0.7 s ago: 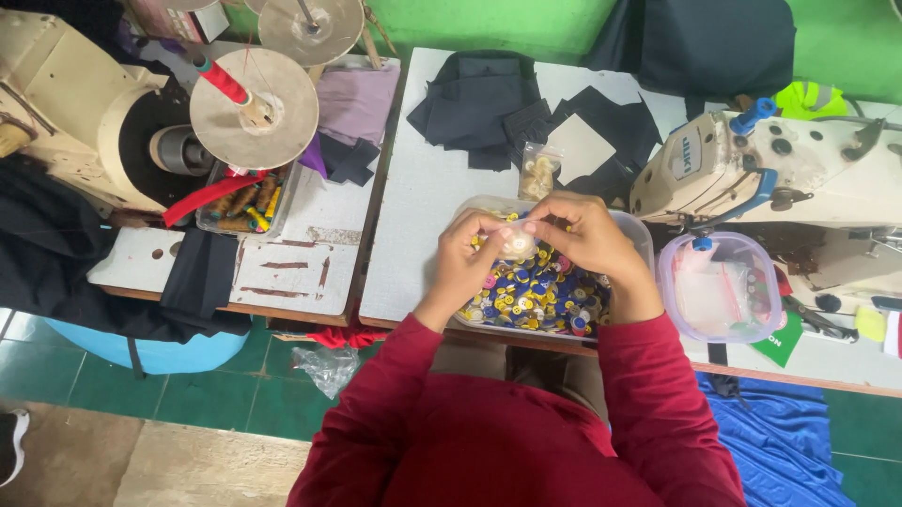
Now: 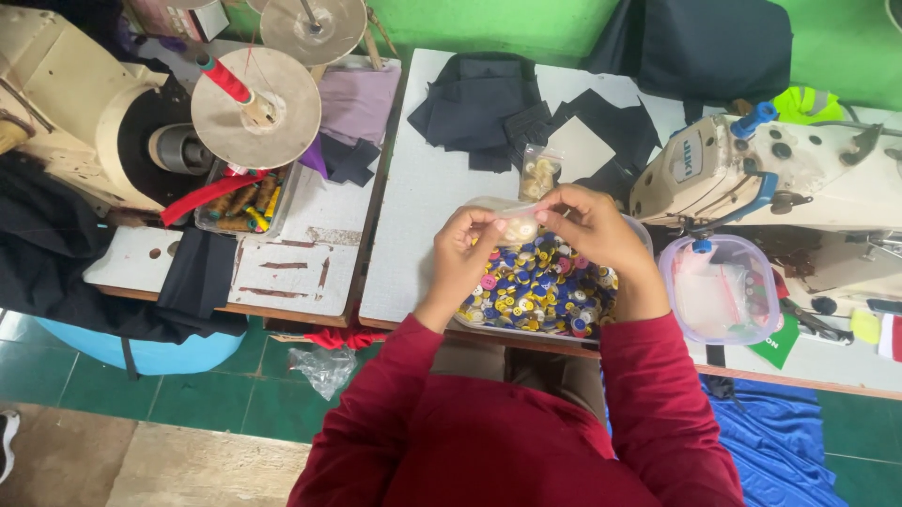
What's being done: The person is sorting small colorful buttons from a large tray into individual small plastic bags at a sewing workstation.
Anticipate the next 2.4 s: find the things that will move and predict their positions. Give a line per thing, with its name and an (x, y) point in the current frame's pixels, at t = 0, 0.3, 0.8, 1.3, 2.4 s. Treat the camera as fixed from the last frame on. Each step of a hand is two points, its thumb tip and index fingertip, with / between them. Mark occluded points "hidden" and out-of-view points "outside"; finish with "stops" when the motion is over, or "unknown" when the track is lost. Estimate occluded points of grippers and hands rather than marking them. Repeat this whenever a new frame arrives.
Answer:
small clear bag of cream buttons: (517, 228) (545, 148) (538, 178) (551, 171) (551, 171)
left hand: (505, 224)/(500, 219) (504, 220)/(484, 191) (499, 222)/(494, 205) (512, 224)/(510, 210) (518, 227)/(519, 217)
right hand: (538, 216)/(536, 210) (569, 148)/(566, 147) (537, 162)/(535, 156) (559, 213)/(554, 204) (708, 274)/(686, 270)

